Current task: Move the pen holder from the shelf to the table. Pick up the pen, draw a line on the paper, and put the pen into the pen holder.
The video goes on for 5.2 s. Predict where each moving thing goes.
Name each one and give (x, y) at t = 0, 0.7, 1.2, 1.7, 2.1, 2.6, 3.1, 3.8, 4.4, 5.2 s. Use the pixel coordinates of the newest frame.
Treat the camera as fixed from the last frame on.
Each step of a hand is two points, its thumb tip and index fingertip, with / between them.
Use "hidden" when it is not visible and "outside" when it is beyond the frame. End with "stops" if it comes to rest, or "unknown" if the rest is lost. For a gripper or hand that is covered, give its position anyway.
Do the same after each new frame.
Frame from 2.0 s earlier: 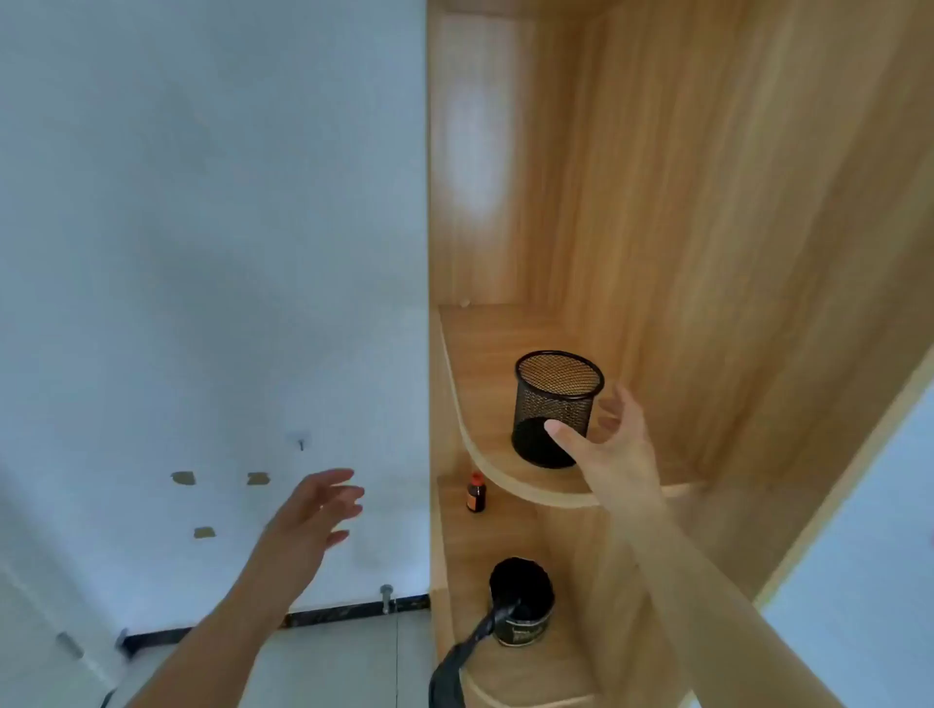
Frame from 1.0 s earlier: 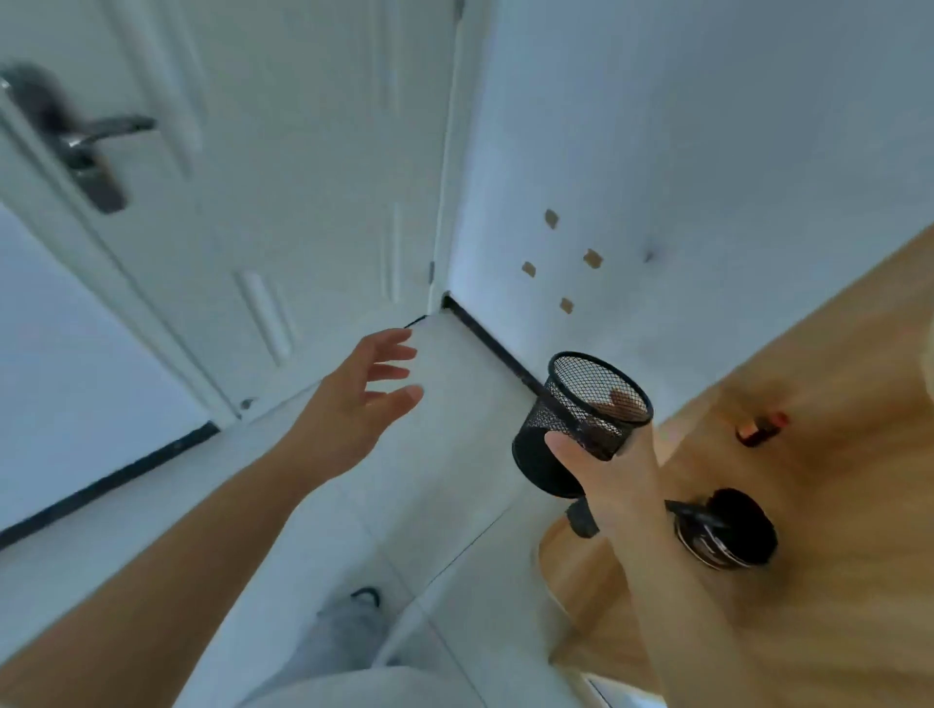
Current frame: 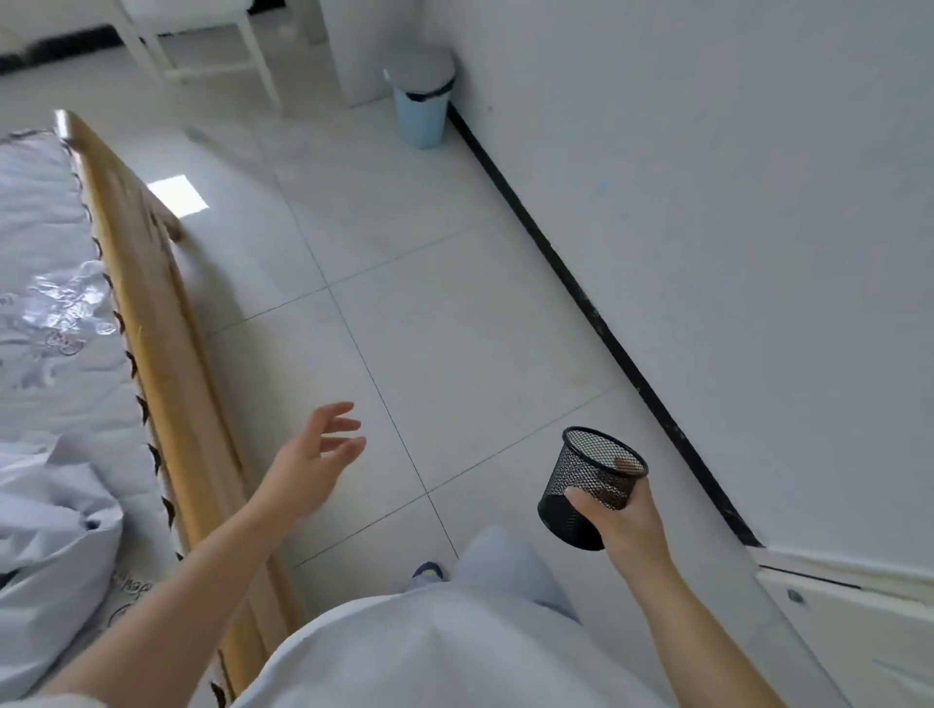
black mesh pen holder: (591, 486) (402, 108) (358, 17) outside outside outside outside outside outside outside
left hand: (361, 435)/(357, 403) (251, 189)/(238, 186) outside outside outside outside outside outside outside outside
right hand: (565, 494)/(595, 464) (385, 113)/(400, 98) (343, 19)/(363, 17) outside outside outside outside outside outside outside

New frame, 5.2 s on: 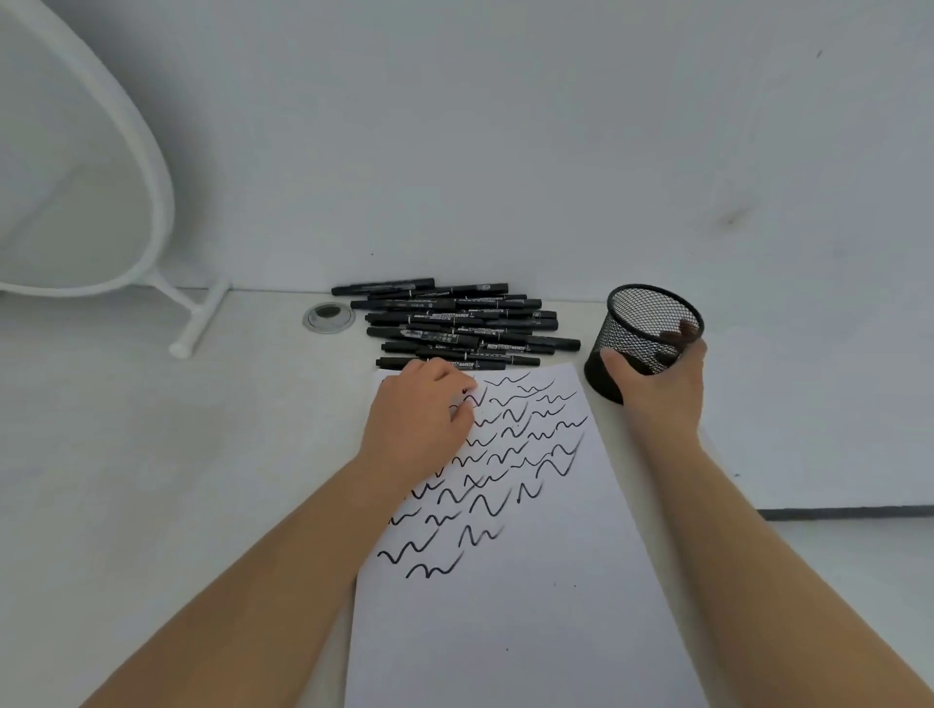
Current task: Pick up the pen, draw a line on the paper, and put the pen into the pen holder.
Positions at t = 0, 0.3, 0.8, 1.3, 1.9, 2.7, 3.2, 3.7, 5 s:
black mesh pen holder: (642, 342) (625, 326) (612, 319) stops
black marker pen: (435, 337) (435, 337) (435, 337) (434, 336) (480, 358) (605, 413) (626, 424) (629, 417) (586, 407)
left hand: (465, 396)/(473, 379) (462, 395)/(471, 376) (463, 405)/(473, 379) (445, 439)/(454, 397) (418, 381)/(409, 317) (534, 431)/(507, 510) (572, 441)/(530, 504) (456, 404)/(449, 447) (458, 439)/(459, 452)
right hand: (607, 348)/(669, 324) (593, 337)/(650, 316) (628, 319)/(694, 295) (476, 334)/(481, 326) (535, 363)/(535, 362) (563, 379)/(568, 422) (587, 382)/(595, 424) (584, 404)/(581, 409) (571, 391)/(555, 405)

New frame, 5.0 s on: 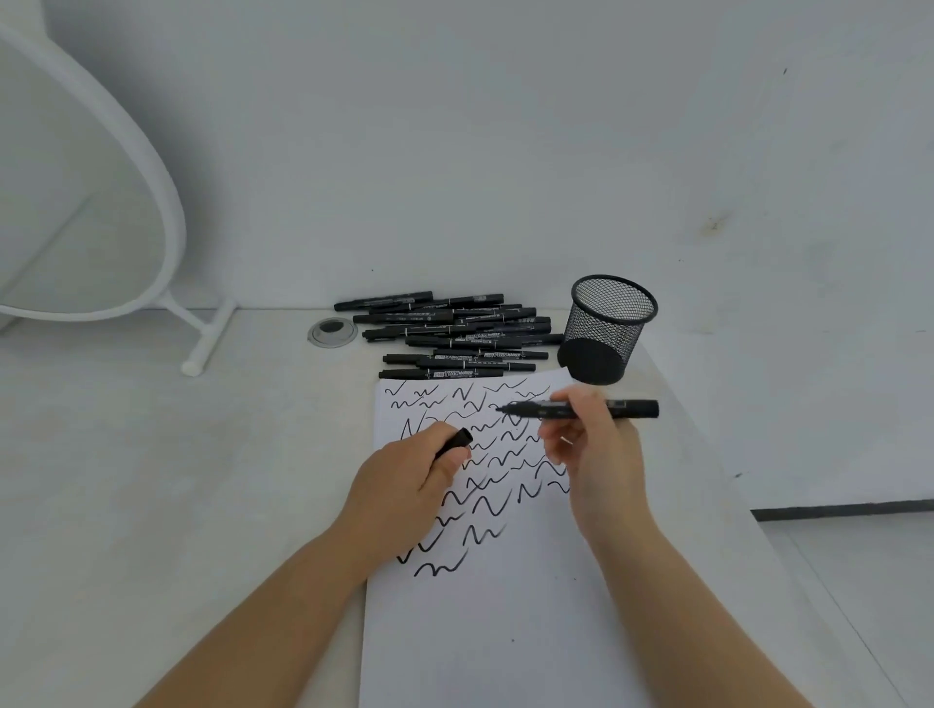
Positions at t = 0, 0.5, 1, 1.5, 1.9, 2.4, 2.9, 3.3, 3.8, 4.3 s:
black marker pen: (579, 409) (564, 430) (536, 439) (536, 443) (535, 446) (519, 422) (619, 257) (608, 299) (582, 308) (577, 308)
black marker pen: hidden hidden hidden hidden hidden hidden hidden (419, 317) (420, 319) (421, 290)
left hand: (459, 443)/(461, 456) (475, 458)/(476, 463) (474, 459)/(462, 480) (480, 469)/(452, 505) (476, 476)/(456, 520) (475, 433)/(463, 481) (487, 346)/(475, 355) (373, 313)/(386, 302) (380, 318)/(388, 309) (397, 288)/(398, 290)
right hand: (565, 394)/(550, 407) (549, 418)/(550, 429) (522, 420)/(530, 447) (525, 432)/(537, 451) (518, 437)/(528, 454) (528, 422)/(523, 409) (606, 256)/(604, 244) (606, 293)/(622, 256) (595, 274)/(593, 272) (590, 277)/(597, 272)

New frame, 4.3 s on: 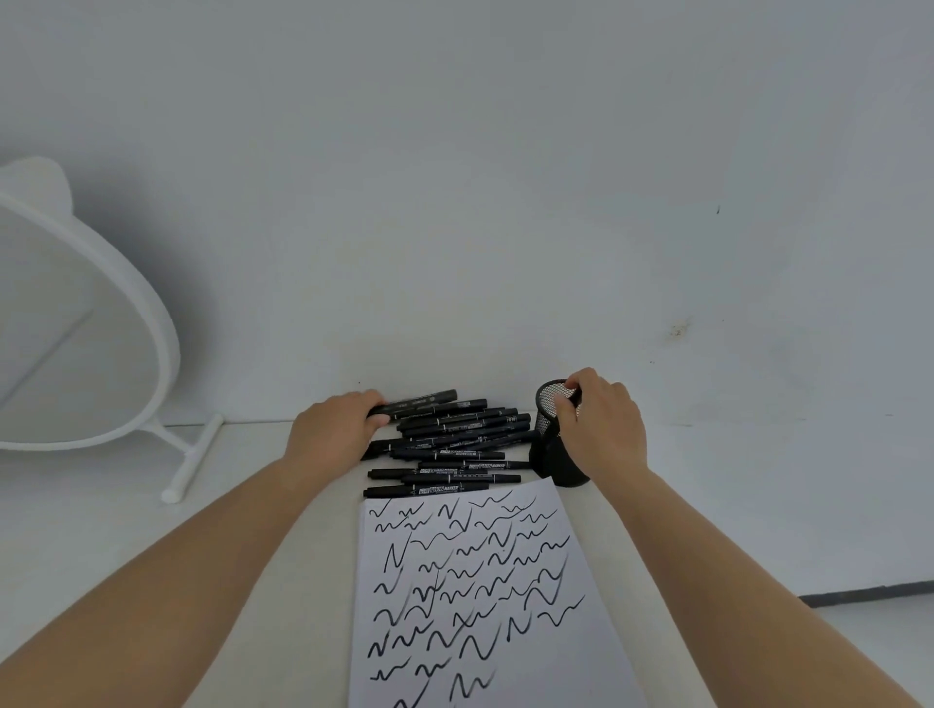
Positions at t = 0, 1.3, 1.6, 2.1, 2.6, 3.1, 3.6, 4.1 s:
black marker pen: (556, 420) (578, 433) stops
black marker pen: (406, 404) (552, 575) (625, 531) (581, 618) (602, 613) (557, 583) (526, 594) (527, 602)
left hand: (382, 403)/(383, 403) (504, 611)/(474, 677) (412, 572)/(406, 625) (443, 599)/(428, 639) (448, 603)/(435, 635) (449, 612)/(451, 624) (462, 620)/(467, 629) (457, 620)/(455, 642)
right hand: (565, 391)/(572, 384) (525, 528)/(538, 576) (600, 509)/(596, 545) (542, 605)/(557, 637) (560, 597)/(578, 629) (539, 556)/(529, 585) (516, 575)/(515, 594) (513, 583)/(514, 608)

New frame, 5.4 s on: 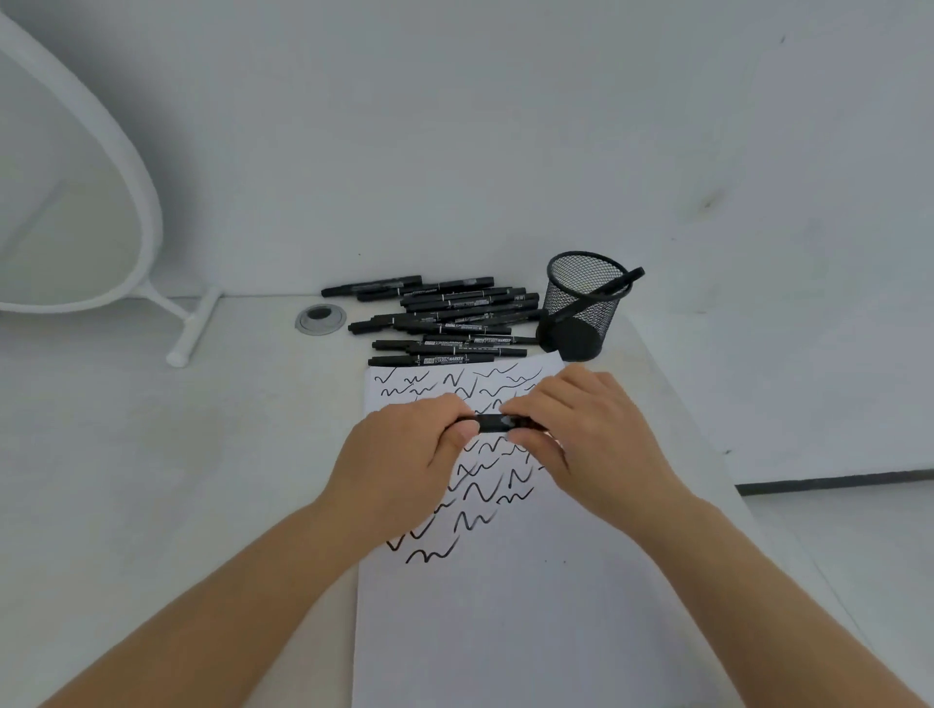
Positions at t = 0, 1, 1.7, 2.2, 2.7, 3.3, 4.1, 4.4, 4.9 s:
black marker pen: (504, 423) (613, 266) (605, 284) (597, 287) (572, 295) stops
black marker pen: hidden hidden hidden (441, 304) (495, 263) (549, 437) (581, 505) (588, 501) (593, 448)
left hand: (469, 413)/(472, 433) (435, 288)/(437, 285) (441, 302)/(439, 302) (431, 299)/(422, 295) (462, 295)/(462, 280) (491, 449)/(481, 512) (442, 478)/(441, 493) (441, 482)/(440, 494) (432, 468)/(440, 488)
right hand: (509, 423)/(512, 415) (611, 261)/(629, 211) (602, 274)/(596, 249) (589, 277)/(585, 247) (573, 303)/(562, 296) (543, 414)/(522, 443) (536, 498)/(546, 515) (547, 497)/(556, 515) (575, 431)/(561, 443)

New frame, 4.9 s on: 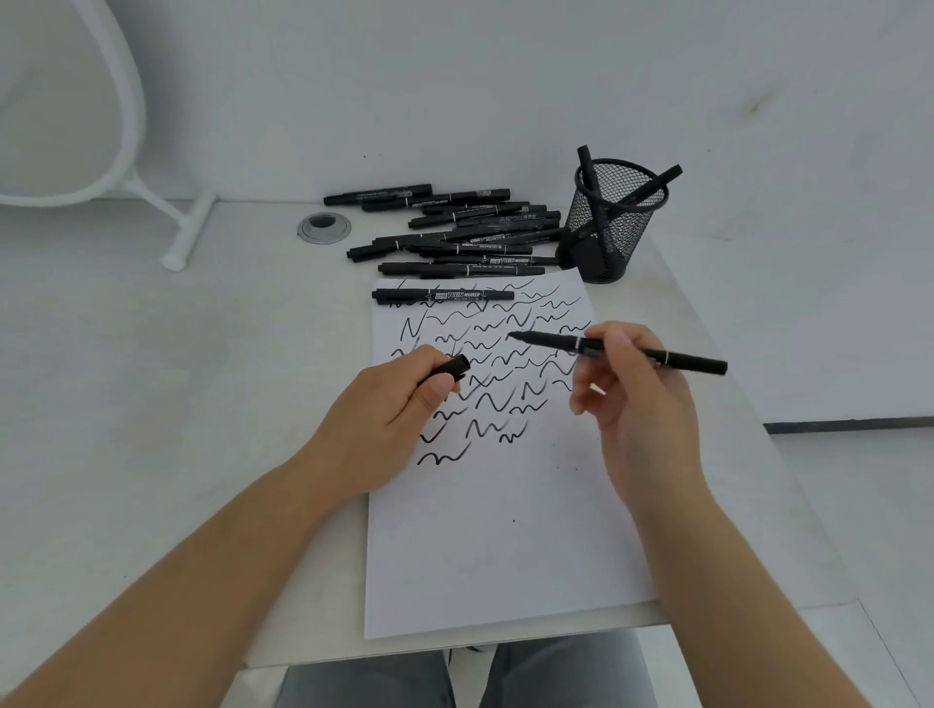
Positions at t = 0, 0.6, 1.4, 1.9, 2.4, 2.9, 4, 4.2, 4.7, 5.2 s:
black marker pen: (617, 352) (550, 377) (530, 387) (510, 361) (547, 288) (697, 143) (633, 196) stops
black marker pen: hidden hidden hidden hidden hidden (463, 189) (468, 164) (538, 190) (594, 314) (694, 272)
left hand: (445, 371)/(453, 393) (461, 392)/(464, 399) (465, 393)/(464, 423) (453, 361)/(453, 360) (502, 265)/(477, 262) (471, 199)/(471, 205) (426, 163)/(425, 185) (467, 205)/(478, 234) (546, 320)/(521, 318) (495, 356)/(476, 414)
right hand: (599, 335)/(584, 345) (564, 362)/(562, 375) (525, 385)/(528, 385) (543, 346)/(536, 356) (543, 303)/(538, 286) (684, 148)/(734, 78) (679, 203)/(665, 198) (556, 233)/(539, 238) (543, 279)/(548, 320) (632, 269)/(660, 286)

